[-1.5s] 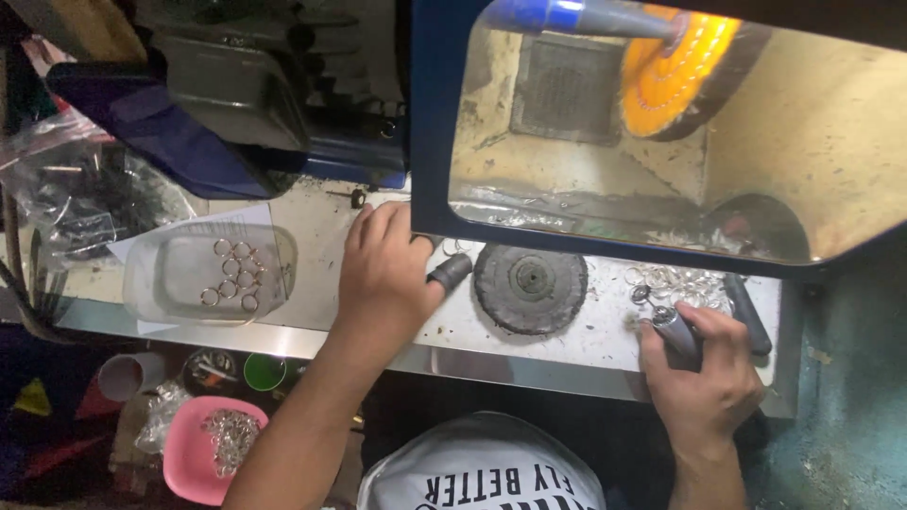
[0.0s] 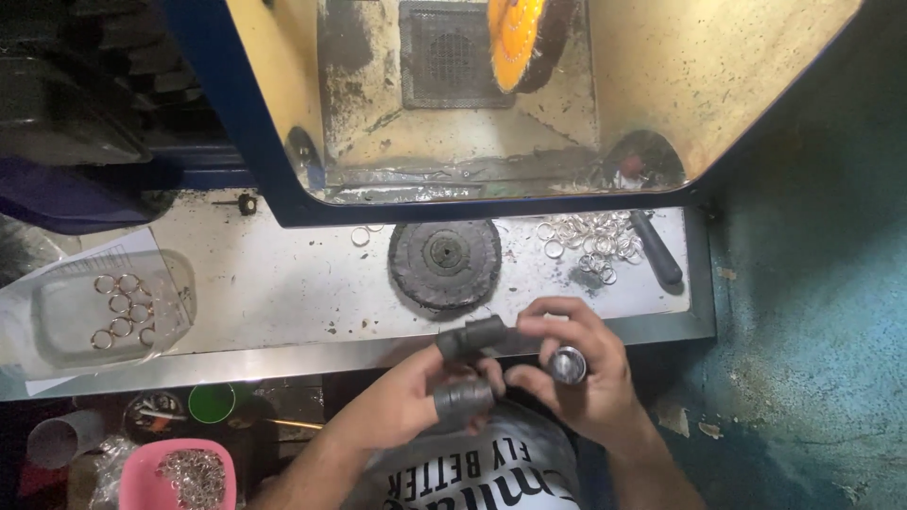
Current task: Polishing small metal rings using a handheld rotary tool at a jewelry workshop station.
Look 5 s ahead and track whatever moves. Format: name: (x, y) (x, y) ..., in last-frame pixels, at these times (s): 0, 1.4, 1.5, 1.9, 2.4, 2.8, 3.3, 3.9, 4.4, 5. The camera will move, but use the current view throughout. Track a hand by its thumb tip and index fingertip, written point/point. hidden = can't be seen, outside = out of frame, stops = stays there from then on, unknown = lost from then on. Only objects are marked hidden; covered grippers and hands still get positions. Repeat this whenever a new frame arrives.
gray handheld rotary tool: (567, 366) (623, 237) (633, 239) (504, 275) (516, 289) (539, 274) (564, 260) (556, 231) (578, 236) (530, 255)
small silver ring: hidden hidden hidden (469, 277) (481, 284) (482, 289) (478, 290) (500, 257) (486, 278) (471, 289)
left hand: (485, 395)/(509, 338) (412, 316)/(435, 285) (418, 308)/(427, 269) (446, 316)/(435, 282) (452, 305)/(455, 292) (446, 305)/(455, 296) (457, 304)/(464, 291) (480, 272)/(480, 263) (504, 300)/(480, 279) (485, 310)/(462, 263)
right hand: (513, 375)/(524, 330) (596, 233)/(607, 227) (596, 240)/(601, 229) (473, 282)/(473, 267) (496, 305)/(481, 280) (490, 298)/(513, 279) (542, 259)/(567, 235) (548, 236)/(564, 218) (568, 235)/(579, 230) (483, 293)/(526, 233)

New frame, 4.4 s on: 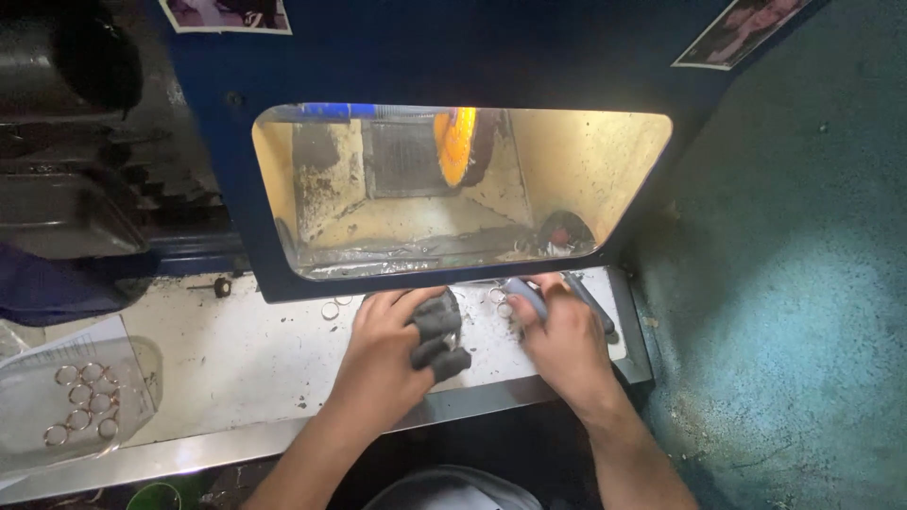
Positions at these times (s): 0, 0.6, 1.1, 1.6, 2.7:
gray handheld rotary tool: (526, 297) (487, 317) (510, 314) (544, 317) (553, 321)
small silver ring: (451, 340) (438, 352) stops
left hand: (468, 358)/(445, 342) (451, 370)/(428, 329) (445, 374)/(430, 344) (440, 377)/(427, 359) (448, 375)/(429, 352)
right hand: (517, 297)/(526, 293) (449, 355)/(482, 298) (492, 323)/(505, 297) (523, 324)/(541, 294) (528, 323)/(547, 301)

